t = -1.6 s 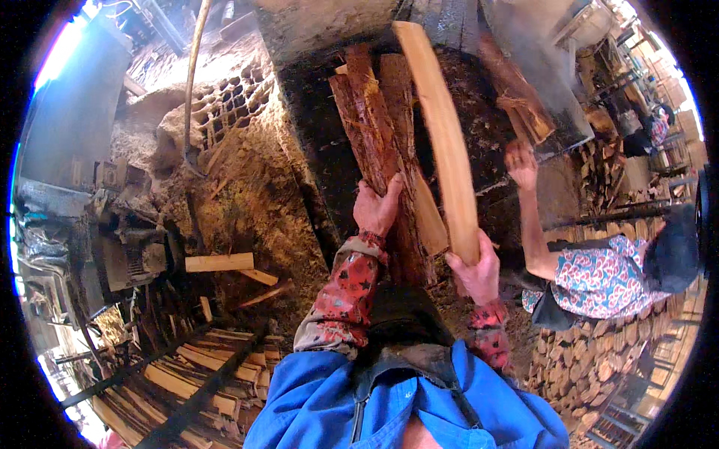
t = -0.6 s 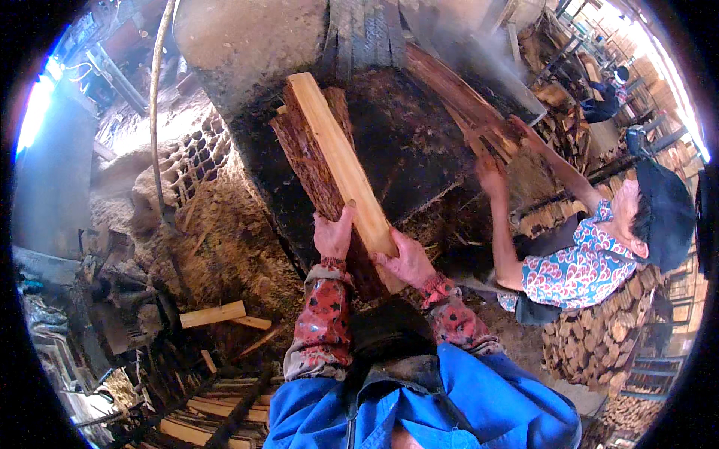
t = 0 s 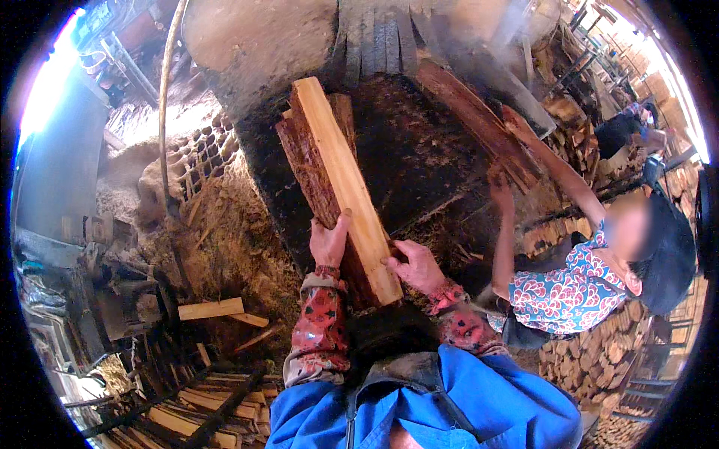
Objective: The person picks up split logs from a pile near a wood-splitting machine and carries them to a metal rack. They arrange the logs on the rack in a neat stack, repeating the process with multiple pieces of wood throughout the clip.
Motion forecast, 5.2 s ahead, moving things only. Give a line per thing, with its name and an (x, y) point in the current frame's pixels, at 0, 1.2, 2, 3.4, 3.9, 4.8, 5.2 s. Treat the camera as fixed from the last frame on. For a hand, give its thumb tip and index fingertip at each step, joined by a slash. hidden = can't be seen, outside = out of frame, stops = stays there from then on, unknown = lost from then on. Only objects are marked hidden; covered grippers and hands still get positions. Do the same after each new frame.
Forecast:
long pale wood plank: (348, 185) (352, 185) (345, 184) (314, 112) (316, 110) (316, 102) (316, 102)
short pale wood piece: hidden (415, 164) (389, 166) (352, 206) (349, 213) (352, 220) (353, 223)
reddish bark slab with a pale end: hidden hidden hidden (480, 119) (480, 119) (501, 139) (391, 178)
right hand: (383, 263)/(392, 246) (417, 226)/(423, 211) (410, 183)/(413, 151) (354, 208)/(363, 190) (357, 217)/(360, 198) (473, 139)/(479, 133) (380, 178)/(392, 183)

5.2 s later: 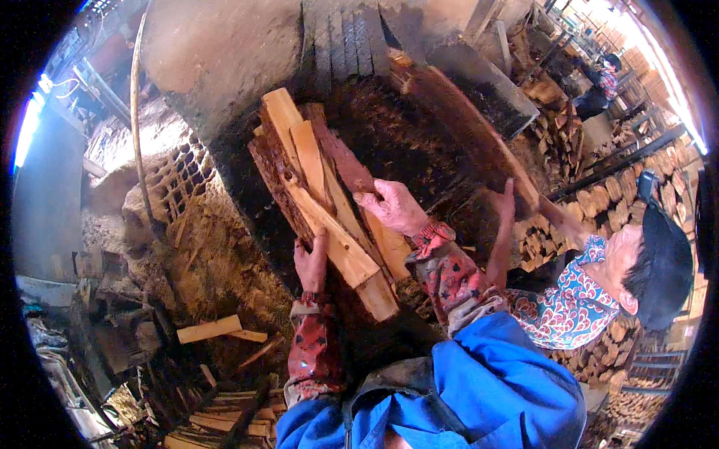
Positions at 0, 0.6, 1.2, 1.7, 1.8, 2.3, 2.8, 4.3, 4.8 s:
short pale wood piece: (335, 238) (334, 263) hidden hidden hidden hidden hidden hidden hidden
reddish bark slab with a pale end: (365, 196) (318, 236) (325, 222) stops
narrow partly peeled wood strip: hidden (403, 70) (403, 70) (414, 78) (415, 81) (410, 134) (375, 180) (354, 185) (354, 185)
curved tan wood slab: hidden hidden hidden hidden hidden hidden hidden (371, 144) (357, 167)
right hand: (355, 194)/(369, 196) (331, 226)/(332, 210) (352, 251)/(354, 232) (432, 108)/(440, 84) (433, 111)/(441, 87) (428, 182)/(436, 173) (415, 242)/(415, 229) (411, 210)/(420, 184) (390, 238)/(391, 219)

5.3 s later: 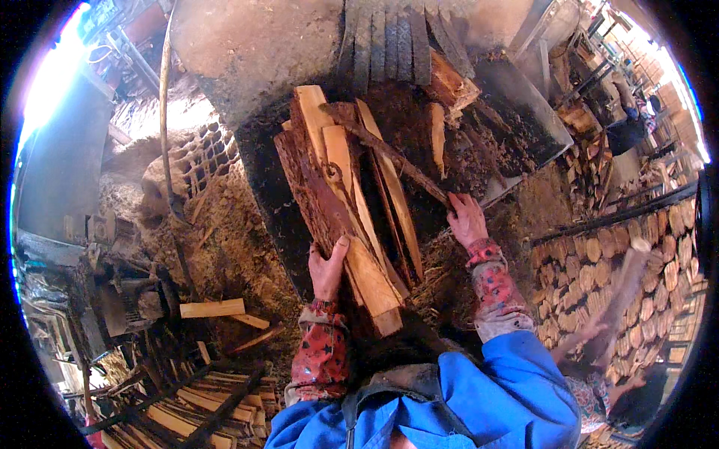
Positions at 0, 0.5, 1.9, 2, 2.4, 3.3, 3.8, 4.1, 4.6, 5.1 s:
bundle of bark-covered wood slabs: (331, 208) (331, 206) (331, 204) (330, 205) (334, 204) (337, 208) (342, 207) (346, 214) (342, 207) (350, 208)
dark bark strip: (390, 154) (373, 164) (379, 180) (379, 180) (379, 180) (379, 180) (379, 180) hidden hidden hidden
broad tan wood slab: hidden (460, 85) (461, 88) (461, 88) (477, 139) (421, 185) stops
long narrow pale slat: hidden hidden hidden hidden (498, 125) (416, 157) (420, 159) (387, 178) (394, 196) (394, 196)
flat tan wood slat: hidden hidden hidden hidden hidden hidden (511, 168) (511, 168) (493, 156) (488, 201)
right hand: (451, 213)/(452, 196) (395, 246)/(402, 228) (479, 112)/(482, 104) (479, 112)/(481, 103) (499, 178)/(504, 178) (439, 218)/(452, 198) (447, 234)/(454, 217) (411, 268)/(423, 243) (502, 192)/(518, 172) (485, 248)/(504, 229)

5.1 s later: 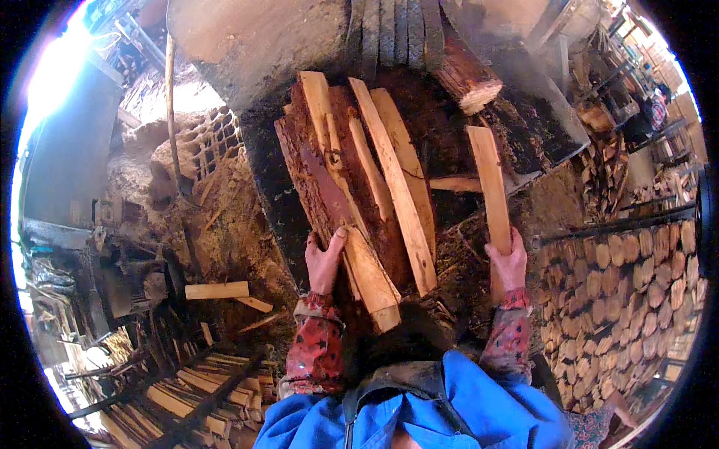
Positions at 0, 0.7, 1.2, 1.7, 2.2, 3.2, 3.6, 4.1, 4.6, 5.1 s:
bundle of bark-covered wood slabs: (351, 196) (350, 199) (355, 238) (358, 252) (359, 251) (291, 315) (262, 341) (246, 398) outside outside
long pale wood plank: (317, 101) (313, 106) (314, 140) (309, 158) (307, 172) (211, 268) (163, 309) (144, 405) hidden hidden
reddish bark slab with a pale end: (348, 222) (352, 218) (349, 270) (357, 289) (362, 291) (315, 346) (306, 355) (310, 393) outside outside
curved tan wood slab: (370, 166) (370, 166) (362, 228) (358, 253) hidden hidden hidden hidden hidden hidden
broad tan wood slab: (409, 168) (409, 168) (412, 317) (405, 344) (386, 383) (326, 448) hidden hidden hidden hidden
long narrow pale slat: (397, 185) (397, 185) (390, 239) (390, 244) (383, 253) (312, 322) hidden hidden hidden hidden
flat tan wood slat: (493, 196) (402, 157) (398, 207) (391, 222) (376, 245) (276, 343) (257, 373) (261, 441) outside hidden
left hand: (341, 231)/(328, 224) (345, 226)/(332, 221) (340, 280)/(329, 272) (334, 293)/(336, 285) (349, 304)/(343, 287) (301, 374)/(295, 352) (298, 408)/(274, 380) (319, 440)/(266, 418) outside outside
right hand: (489, 245)/(509, 227) (419, 197)/(430, 188) (413, 251)/(419, 246) (409, 267)/(407, 262) (411, 271)/(409, 262) (353, 320)/(352, 302) (332, 315)/(327, 290) (331, 350)/(313, 351) (445, 427)/(410, 422) outside

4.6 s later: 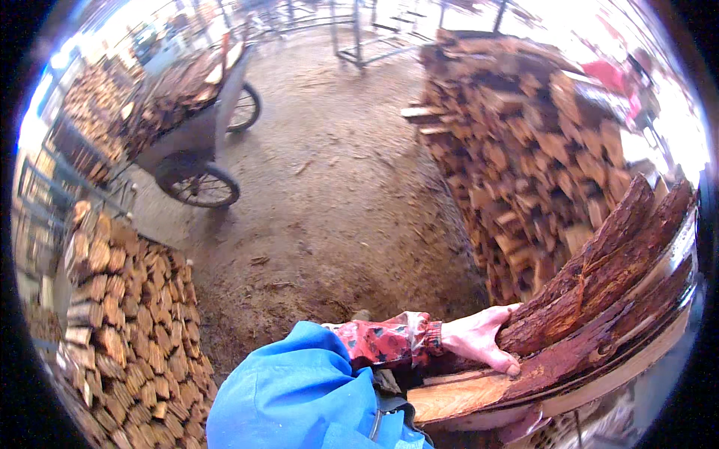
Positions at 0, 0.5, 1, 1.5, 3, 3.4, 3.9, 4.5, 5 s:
bundle of bark-covered wood slabs: (579, 326) (502, 190) (377, 117) (263, 108) (199, 93) (232, 81) (233, 75) (228, 77) (229, 79)
long pale wood plank: (668, 264) (512, 53) (328, 10) (211, 37) (171, 43) hidden hidden hidden hidden
reddish bark slab with a pale end: (522, 382) (471, 278) (362, 181) (227, 145) (167, 102) hidden hidden hidden hidden
flat tan wood slat: (624, 370) (578, 165) (403, 51) (244, 49) (180, 61) (221, 53) (219, 47) (217, 49) (216, 56)
left hand: (516, 376)/(548, 314) (443, 266)/(435, 198) (331, 172)/(316, 149) (203, 138)/(206, 133) (160, 101)/(163, 98) (214, 68)/(203, 66) (211, 72)/(202, 72) (209, 80)/(201, 74) (195, 106)/(195, 96)
right hand: (538, 405)/(554, 394) (525, 291)/(542, 266) (426, 172)/(426, 152) (269, 122)/(278, 115) (187, 87)/(189, 87) (219, 66)/(230, 60) (208, 78)/(220, 66) (218, 91)/(223, 81) (233, 158)/(241, 156)

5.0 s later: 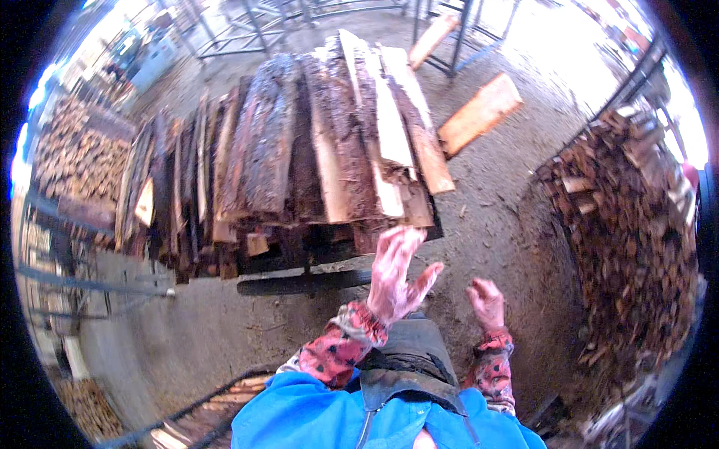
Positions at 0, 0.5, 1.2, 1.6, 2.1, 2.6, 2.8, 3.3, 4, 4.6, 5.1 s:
left hand: (436, 263)/(423, 239) (431, 334)/(425, 325) (484, 323)/(477, 320) (508, 313)/(500, 310) (560, 350)/(554, 346) (572, 362)/(567, 358) (577, 362)/(571, 361) (599, 386)/(595, 382) (598, 417)/(596, 413) (579, 437)/(576, 434) unknown
right hand: (468, 292)/(474, 283) (458, 354)/(462, 349) (517, 388)/(513, 388) (529, 381)/(525, 382) (541, 395)/(534, 396) (560, 424)/(555, 425) (566, 424)/(560, 425) (580, 430)/(573, 432) unknown

